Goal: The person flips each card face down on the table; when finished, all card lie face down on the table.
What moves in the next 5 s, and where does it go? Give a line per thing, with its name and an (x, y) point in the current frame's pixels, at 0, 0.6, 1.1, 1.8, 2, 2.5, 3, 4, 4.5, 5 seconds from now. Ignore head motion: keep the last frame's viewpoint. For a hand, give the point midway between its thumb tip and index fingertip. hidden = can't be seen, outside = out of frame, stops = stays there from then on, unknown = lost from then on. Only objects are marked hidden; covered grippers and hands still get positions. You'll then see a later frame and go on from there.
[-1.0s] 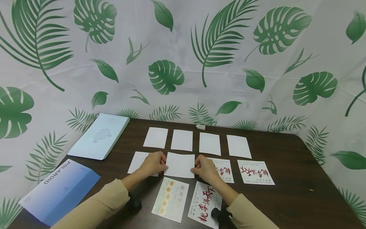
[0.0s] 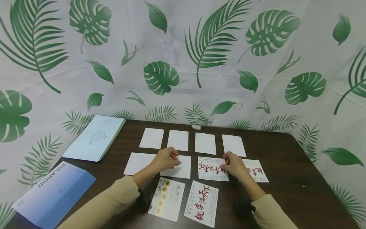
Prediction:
card with red calligraphy: (213, 169) (213, 168) (214, 167) (214, 168) (212, 167) (218, 166) (219, 152) (211, 168) stops
left hand: (180, 160) (197, 156) (202, 155) (205, 154) (207, 155) (212, 152) (204, 156) (199, 168) (198, 168) (209, 164)
right hand: (224, 162) (226, 161) (227, 160) (211, 164) (207, 166) (216, 164) (232, 152) (226, 171) (246, 160) (261, 163)

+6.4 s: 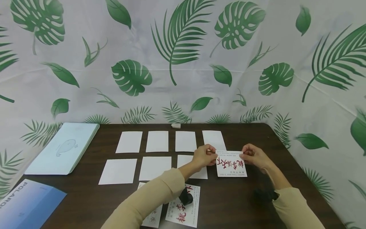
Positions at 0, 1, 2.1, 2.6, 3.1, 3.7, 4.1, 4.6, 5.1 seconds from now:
card with red calligraphy: (231, 163) (228, 164) (234, 151) (228, 157) (228, 167) stops
left hand: (218, 155) (216, 155) (222, 153) (217, 161) (215, 167) (201, 165) (157, 174) (137, 185) (138, 185)
right hand: (243, 154) (238, 151) (247, 151) (244, 158) (243, 169) (217, 157) (173, 180) (162, 189) (162, 188)

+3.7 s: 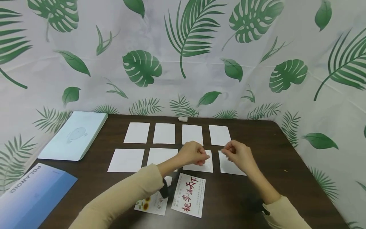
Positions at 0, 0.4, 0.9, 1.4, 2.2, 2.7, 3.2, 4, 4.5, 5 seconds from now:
sunflower card: (154, 195) (154, 195) (154, 192) (153, 191) (154, 183) (157, 176) (153, 178) (148, 193) stops
left hand: (208, 159) (165, 166) (145, 176) (146, 176) (148, 166) (151, 160) (143, 177) (139, 189) (139, 189) (163, 172)
right hand: (225, 153) (180, 173) (169, 181) (169, 179) (150, 187) (168, 176) (166, 180) (183, 182) (202, 184) (202, 175)

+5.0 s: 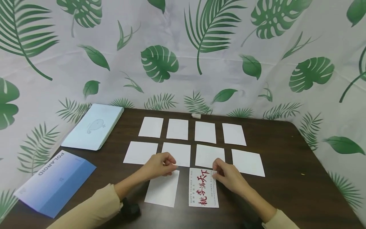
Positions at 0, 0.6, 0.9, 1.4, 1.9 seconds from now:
card with red calligraphy: (204, 188) (204, 185) (204, 186) (205, 187) (212, 174)
left hand: (177, 167) (193, 168) (195, 168) (196, 169) (197, 165)
right hand: (215, 173) (213, 172) (198, 185) (200, 187) (223, 173)

